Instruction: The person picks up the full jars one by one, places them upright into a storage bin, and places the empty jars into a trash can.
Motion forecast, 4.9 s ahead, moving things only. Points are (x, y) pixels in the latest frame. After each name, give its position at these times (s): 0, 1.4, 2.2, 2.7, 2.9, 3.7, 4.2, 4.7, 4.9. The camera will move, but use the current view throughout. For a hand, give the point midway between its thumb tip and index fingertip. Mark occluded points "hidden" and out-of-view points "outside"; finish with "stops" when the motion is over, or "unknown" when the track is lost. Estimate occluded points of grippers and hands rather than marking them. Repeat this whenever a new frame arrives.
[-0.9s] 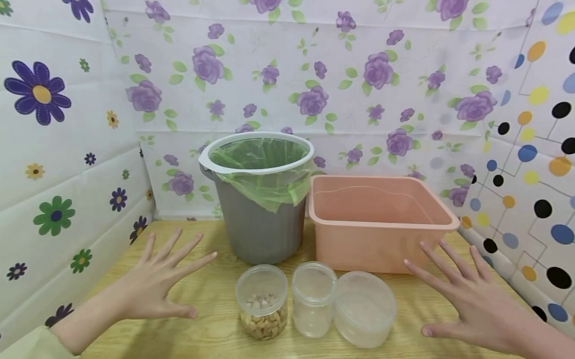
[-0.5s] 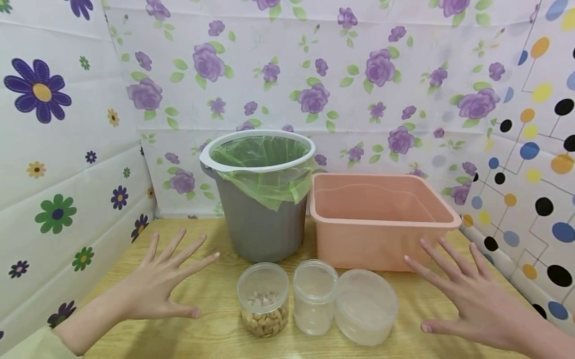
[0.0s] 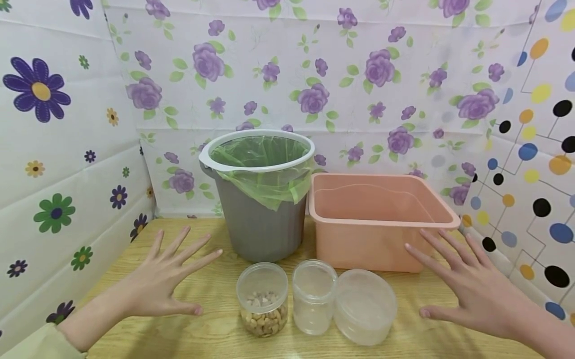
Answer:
clear jar of nuts: (262, 300) (262, 300) (262, 300) (262, 300) (262, 300) (264, 300) (264, 300) (263, 294) (261, 281)
left hand: (212, 277) (233, 274) (255, 275) (268, 278) (270, 284) (273, 289) (273, 289) (268, 284) (266, 271)
right hand: (407, 276) (408, 229) (409, 228) stops

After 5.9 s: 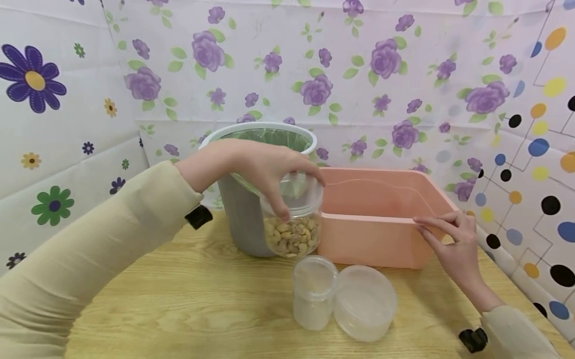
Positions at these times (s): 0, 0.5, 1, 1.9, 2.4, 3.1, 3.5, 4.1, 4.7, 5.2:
clear jar of nuts: (292, 214) (324, 188) (351, 169) (352, 190) (348, 197) (346, 198) (354, 212) stops
left hand: (305, 201) (338, 175) (362, 160) (361, 184) (355, 193) (354, 194) (362, 185) (359, 178) (356, 158) (341, 147)

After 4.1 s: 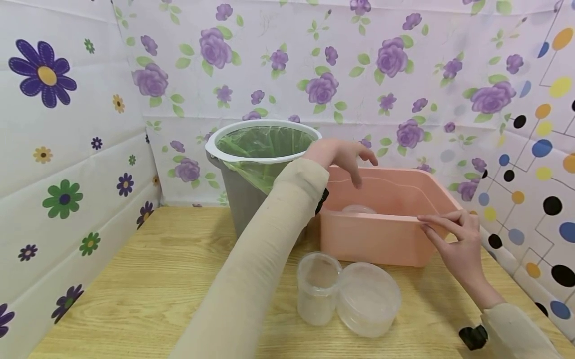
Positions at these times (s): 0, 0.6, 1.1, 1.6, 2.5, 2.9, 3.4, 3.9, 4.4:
left hand: (364, 176) (362, 156) (348, 145) (331, 142) (298, 149) (277, 149) (249, 154) (234, 162) (236, 165)

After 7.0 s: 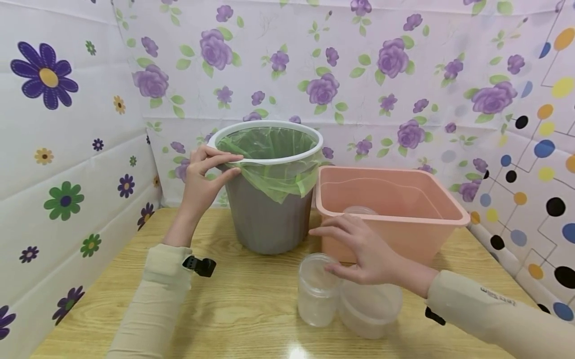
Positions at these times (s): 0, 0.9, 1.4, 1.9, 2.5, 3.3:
tall narrow empty clear jar: (319, 290) (318, 291) (314, 285) (313, 254) (315, 202) (288, 103)
right hand: (314, 247) (307, 281) (306, 277) (306, 241) (311, 185) (287, 94)

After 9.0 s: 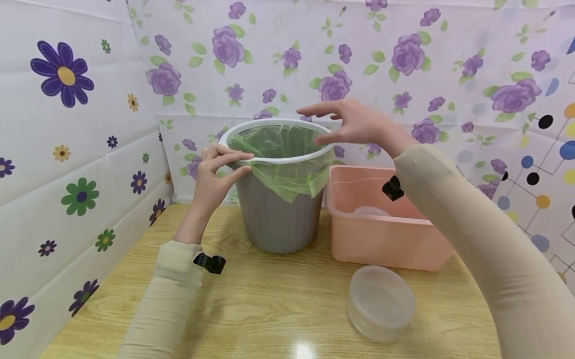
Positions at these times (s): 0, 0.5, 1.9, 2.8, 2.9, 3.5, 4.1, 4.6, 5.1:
short wide empty clear jar: (381, 303) (381, 303) (381, 303) (379, 303) (380, 303) (380, 304) (372, 298) (355, 278) (340, 248)
right hand: (303, 129) (312, 169) (348, 275) (359, 299) (359, 301) (362, 304) (353, 297) (337, 280) (325, 251)

